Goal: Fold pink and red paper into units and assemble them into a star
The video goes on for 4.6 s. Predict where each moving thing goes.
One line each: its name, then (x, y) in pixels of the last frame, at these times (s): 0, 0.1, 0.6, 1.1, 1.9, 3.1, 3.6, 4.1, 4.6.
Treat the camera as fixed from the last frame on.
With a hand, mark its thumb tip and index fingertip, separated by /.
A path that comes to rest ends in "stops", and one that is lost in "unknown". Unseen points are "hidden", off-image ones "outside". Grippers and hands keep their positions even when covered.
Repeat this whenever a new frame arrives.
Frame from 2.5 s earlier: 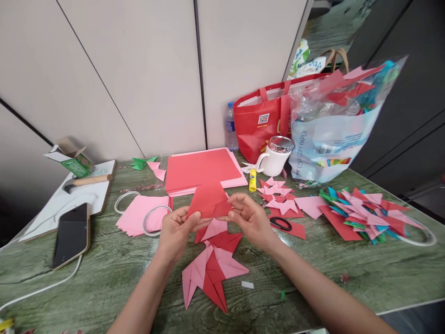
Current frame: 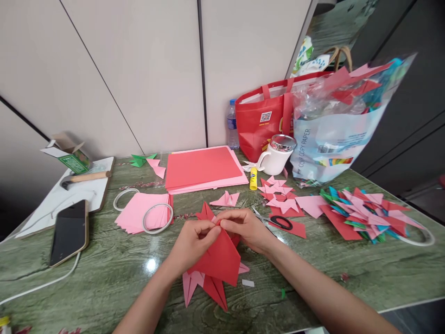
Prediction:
left hand: (220, 228)/(215, 245) (221, 228)/(214, 244) (221, 226)/(206, 242) (223, 227)/(213, 243) (233, 239)/(220, 243) (229, 237)/(220, 245) (229, 238)/(219, 245) (231, 237)/(221, 245) (233, 242)/(222, 250)
right hand: (220, 223)/(215, 223) (220, 223)/(215, 223) (222, 222)/(214, 222) (221, 217)/(218, 221) (221, 215)/(218, 215) (218, 229)/(214, 222) (218, 228)/(215, 221) (219, 226)/(218, 212) (221, 226)/(221, 219)

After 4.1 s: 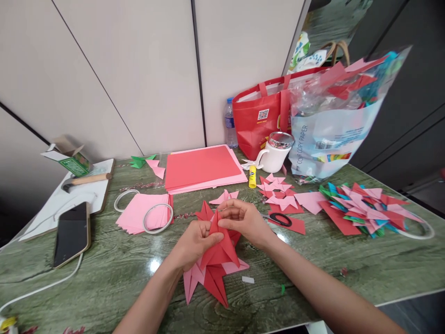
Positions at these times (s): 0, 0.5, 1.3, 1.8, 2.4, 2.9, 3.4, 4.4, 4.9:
red folded paper unit: (221, 246) (223, 248) (225, 249) (222, 242) (220, 241) (217, 236) (216, 236) (191, 216) (198, 216)
left hand: (230, 236)/(221, 244) (231, 240)/(221, 248) (234, 240)/(218, 251) (228, 231)/(216, 243) (217, 221)/(215, 218) (210, 216)/(207, 220) (210, 215)/(205, 220) (173, 200)/(169, 202) (183, 199)/(178, 201)
right hand: (218, 225)/(217, 211) (220, 224)/(220, 218) (219, 219)/(223, 226) (218, 219)/(218, 218) (215, 223)/(213, 224) (216, 224)/(215, 228) (215, 222)/(218, 231) (220, 212)/(223, 221) unknown

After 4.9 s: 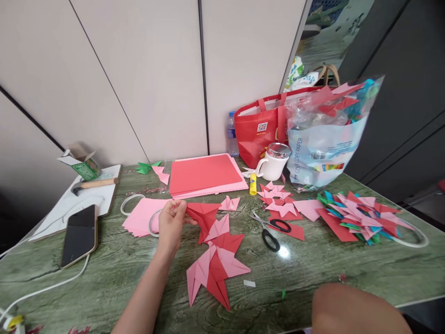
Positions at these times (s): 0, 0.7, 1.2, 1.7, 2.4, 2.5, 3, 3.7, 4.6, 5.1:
red folded paper unit: (202, 217) (211, 225) (215, 232) (214, 233) (216, 225) (217, 222) (211, 224) (213, 226) (212, 228) (213, 232)
left hand: (190, 201)/(184, 203) (202, 208)/(201, 207) (213, 218)/(213, 214) (215, 220)/(215, 213) (212, 213)/(206, 196) (215, 214)/(213, 201) (213, 213)/(214, 218) (214, 215)/(217, 217) (214, 215)/(215, 212) (217, 219)/(216, 224)

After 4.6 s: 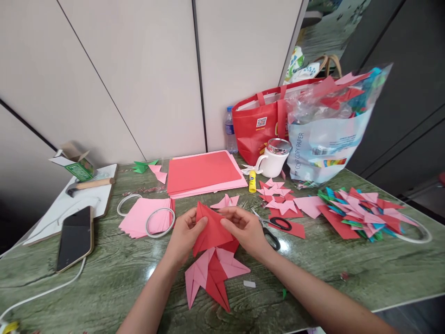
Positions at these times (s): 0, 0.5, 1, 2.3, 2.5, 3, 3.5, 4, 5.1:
red folded paper unit: (210, 230) (212, 235) (209, 244) (216, 214) (217, 211) (219, 211) (218, 214) (218, 217) (216, 217)
left hand: (212, 216)/(214, 213) (216, 221)/(215, 226) (220, 231)/(218, 236) (221, 234)/(213, 216) (220, 231)/(215, 220) (216, 222)/(215, 219) (222, 226)/(211, 212) (221, 223)/(214, 221) (224, 223)/(220, 225)
right hand: (223, 220)/(218, 216) (219, 225)/(217, 225) (219, 234)/(217, 235) (227, 216)/(231, 213) (228, 214)/(231, 212) (226, 219)/(230, 214) (224, 222)/(232, 212) (223, 222)/(227, 215) (221, 221)/(222, 215)

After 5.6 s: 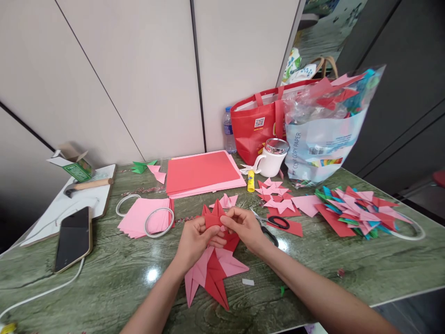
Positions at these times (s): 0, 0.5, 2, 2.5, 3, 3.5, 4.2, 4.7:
left hand: (225, 226)/(217, 232) (227, 231)/(222, 236) (206, 209)/(214, 236) (223, 231)/(215, 234) (209, 228)/(213, 216) (217, 222)/(215, 217) (216, 225)/(218, 209) (216, 226)/(221, 216)
right hand: (220, 218)/(226, 226) (222, 213)/(223, 221) (222, 217)/(219, 209) (222, 218)/(221, 212) (219, 219)/(223, 218) stops

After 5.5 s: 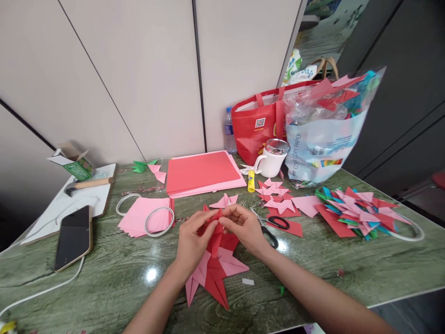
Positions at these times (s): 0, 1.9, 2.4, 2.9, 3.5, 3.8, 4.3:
red folded paper unit: (214, 234) (218, 236) (212, 231) (216, 231) (212, 233) (209, 229) (209, 225)
left hand: (216, 221)/(220, 213) (214, 238)/(217, 238) unknown
right hand: (221, 219)/(223, 216) (225, 214)/(224, 211) (226, 210)/(225, 208) (227, 208)/(227, 206) (219, 221)/(220, 221) (218, 228)/(212, 218) (219, 220)/(216, 216)

